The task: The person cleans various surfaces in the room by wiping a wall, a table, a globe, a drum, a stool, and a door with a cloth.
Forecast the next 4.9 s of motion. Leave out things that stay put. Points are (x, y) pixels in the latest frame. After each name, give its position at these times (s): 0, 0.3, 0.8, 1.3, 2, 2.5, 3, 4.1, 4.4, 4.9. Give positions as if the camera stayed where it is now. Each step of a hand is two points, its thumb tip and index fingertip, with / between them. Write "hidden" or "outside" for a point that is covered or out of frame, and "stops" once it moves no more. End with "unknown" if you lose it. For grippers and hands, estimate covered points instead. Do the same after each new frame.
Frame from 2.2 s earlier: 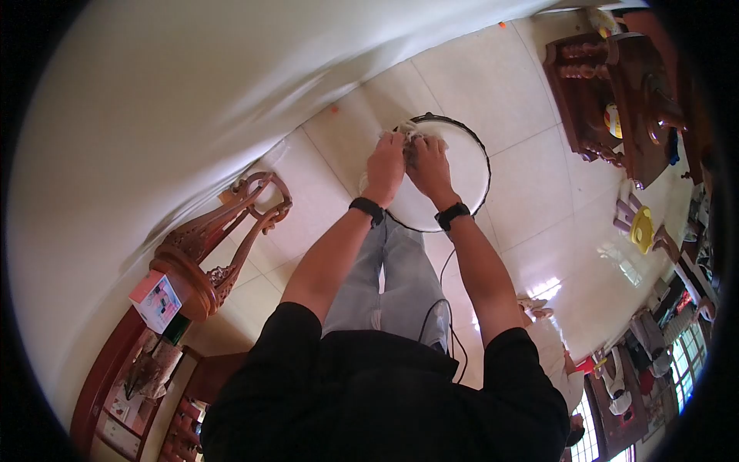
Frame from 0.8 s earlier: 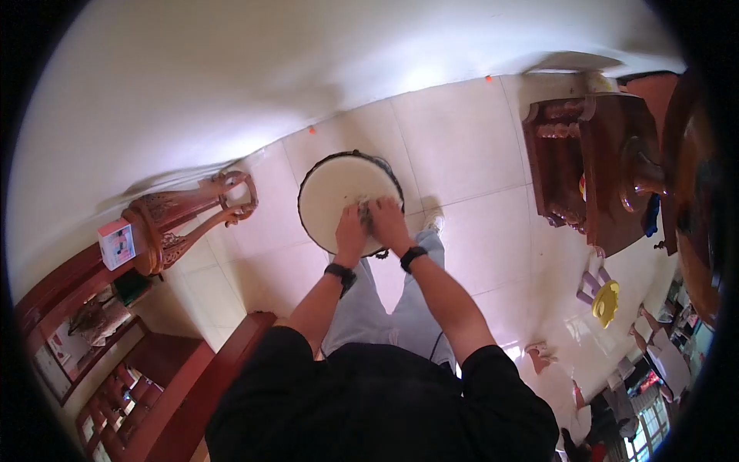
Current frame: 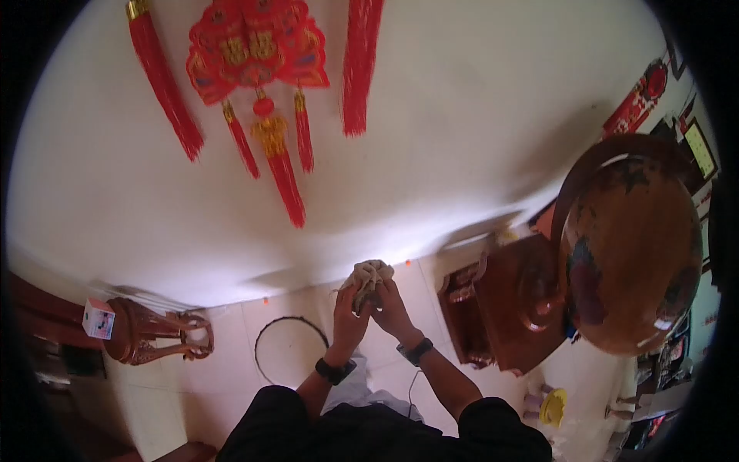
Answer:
grey cleaning cloth: (368, 281) (390, 172) (470, 108) (511, 126) (486, 110) (459, 112) (422, 136) (537, 160) (630, 211) (611, 233)
left hand: (369, 304)/(359, 282) (405, 226)/(389, 185) (483, 134)/(476, 105) (529, 138)/(532, 124) (493, 121)/(497, 107) (458, 126)/(466, 110) (423, 150)/(428, 133) (536, 166)/(541, 157) (626, 224)/(636, 208) (592, 237)/(606, 221)
right hand: (367, 306)/(370, 278) (375, 211)/(407, 171) (462, 121)/(472, 102) (477, 154)/(488, 138) (464, 136)/(472, 117) (426, 147)/(436, 120) (404, 162)/(420, 130) (521, 184)/(535, 162) (597, 221)/(623, 214) (578, 238)/(603, 240)

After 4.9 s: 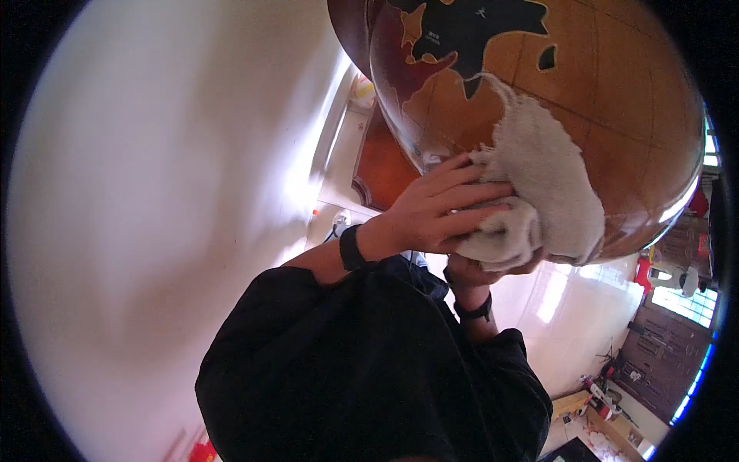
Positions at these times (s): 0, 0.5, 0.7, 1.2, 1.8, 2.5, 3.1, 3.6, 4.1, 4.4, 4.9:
grey cleaning cloth: (533, 191) (457, 102) (483, 138) (395, 95) (433, 177) (468, 152) (413, 187) (402, 192) (396, 177) (425, 194) (393, 167)
left hand: (482, 241)/(506, 209) (436, 158)/(432, 104) (444, 181)/(459, 143) (380, 115)/(371, 89) (408, 181)/(407, 162) (440, 182)/(442, 146) (408, 200)/(406, 186) (403, 208)/(393, 190) (395, 191)/(389, 180) (418, 204)/(417, 196) (391, 179)/(386, 171)
right hand: (451, 227)/(513, 249) (406, 163)/(433, 144) (422, 163)/(453, 151) (352, 141)/(371, 118) (374, 192)/(394, 179) (393, 190)/(419, 178) (402, 220)/(411, 202) (396, 215)/(395, 198) (389, 199)/(390, 179) (412, 216)/(414, 200) (385, 196)/(388, 173)

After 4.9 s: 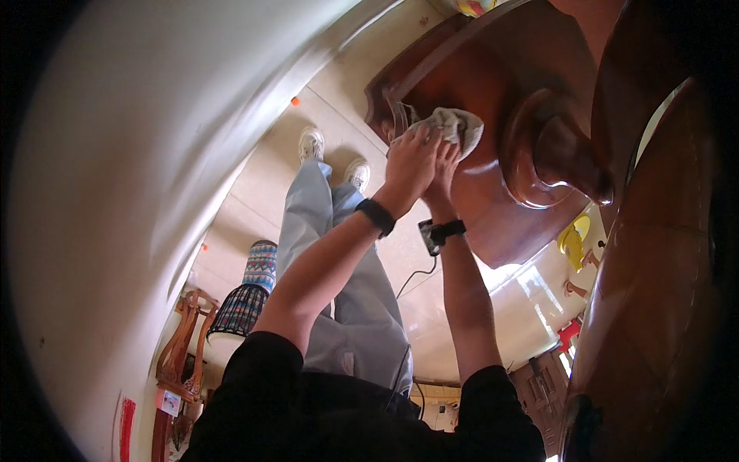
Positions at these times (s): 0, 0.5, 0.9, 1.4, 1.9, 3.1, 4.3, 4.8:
grey cleaning cloth: (450, 128) (461, 201) (416, 149) (455, 205) (467, 147) (486, 169) (377, 258) hidden
left hand: (438, 151)/(440, 132) (448, 216)/(448, 203) (392, 178)/(396, 148) (448, 218)/(444, 211) (448, 161)/(444, 155) (467, 174)/(466, 168) (374, 284)/(369, 270) unknown
right hand: (407, 162)/(434, 131) (410, 215)/(444, 195) (373, 180)/(394, 147) (412, 224)/(438, 204) (418, 177)/(445, 148) (436, 186)/(470, 165) (372, 291)/(373, 270) unknown

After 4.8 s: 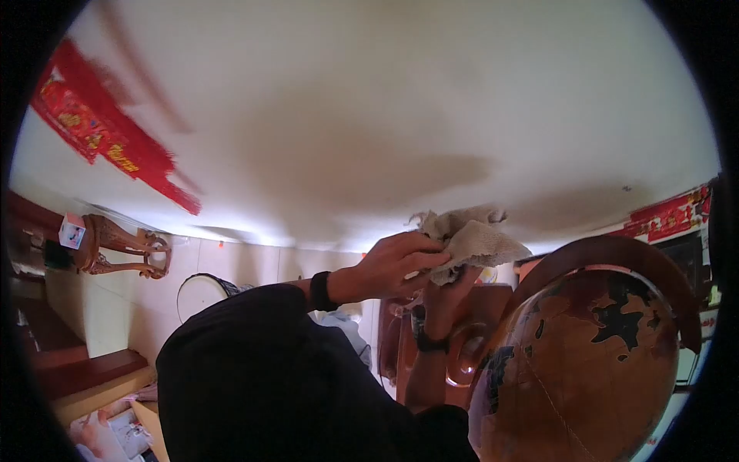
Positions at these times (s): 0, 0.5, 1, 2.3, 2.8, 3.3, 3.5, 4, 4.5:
grey cleaning cloth: (468, 239) (250, 168) (323, 170) (205, 330) (172, 307) (199, 315) (185, 315) (200, 299) (209, 310)
left hand: (427, 272)/(445, 256) (233, 208)/(219, 178) (261, 204)/(260, 175) (206, 342)/(202, 322) (173, 314)/(170, 309) (195, 321)/(195, 313) (180, 323)/(179, 315) (198, 307)/(196, 300) (204, 313)/(203, 306)
right hand: (428, 259)/(462, 243) (231, 194)/(245, 162) (285, 196)/(295, 183) (209, 342)/(201, 323) (176, 317)/(170, 303) (197, 325)/(200, 310) (182, 328)/(184, 313) (200, 312)/(201, 295) (211, 323)/(212, 305)

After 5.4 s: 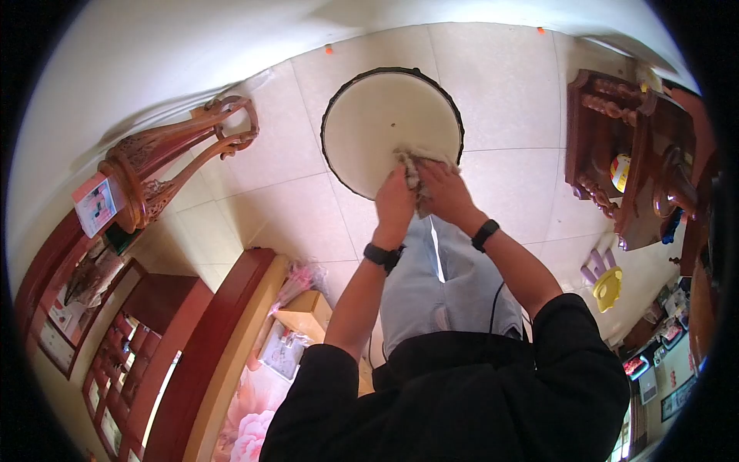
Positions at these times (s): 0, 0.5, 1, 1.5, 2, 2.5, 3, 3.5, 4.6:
grey cleaning cloth: (415, 171) (386, 181) (367, 106) (426, 226) (273, 260) (44, 276) hidden hidden hidden
left hand: (412, 186)/(404, 169) (390, 202)/(377, 189) (368, 118)/(359, 104) (425, 221)/(419, 210) (276, 255)/(271, 237) (56, 286)/(49, 267) unknown
right hand: (426, 196)/(417, 161) (397, 202)/(386, 176) (381, 130)/(372, 93) (427, 234)/(422, 211) (274, 277)/(256, 242) (65, 292)/(37, 283) unknown

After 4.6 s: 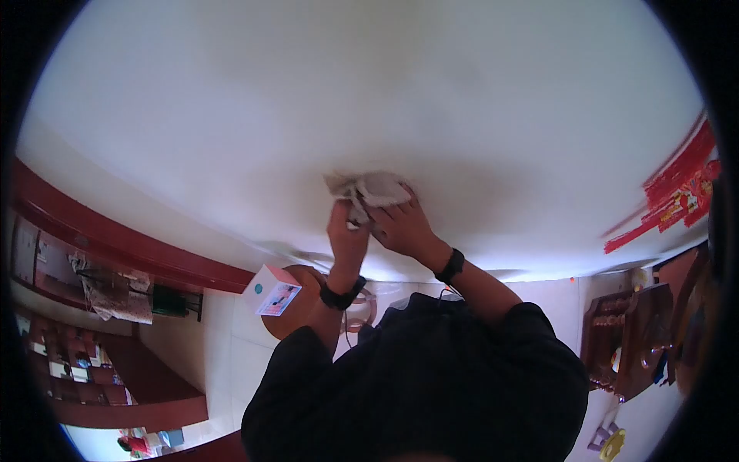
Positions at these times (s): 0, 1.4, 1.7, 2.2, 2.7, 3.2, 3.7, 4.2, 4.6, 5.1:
grey cleaning cloth: (367, 192) (430, 224) (373, 253) (297, 320) (292, 325) (297, 329) (301, 311) (297, 334) (307, 331) (325, 329)
left hand: (366, 217)/(355, 198) (416, 240)/(411, 223) (377, 273)/(367, 260) (302, 336)/(292, 314) (291, 330)/(289, 319) (292, 334)/(292, 325) (300, 315)/(297, 308) (296, 341)/(294, 331) (308, 349)/(306, 331) (327, 356)/(322, 332)
right hand: (372, 224)/(362, 203) (422, 240)/(421, 219) (382, 277)/(377, 256) (305, 337)/(296, 320) (297, 335)/(290, 322) (298, 342)/(293, 330) (304, 321)/(298, 310) (301, 345)/(300, 333) (309, 344)/(309, 326) (326, 334)/(328, 324)

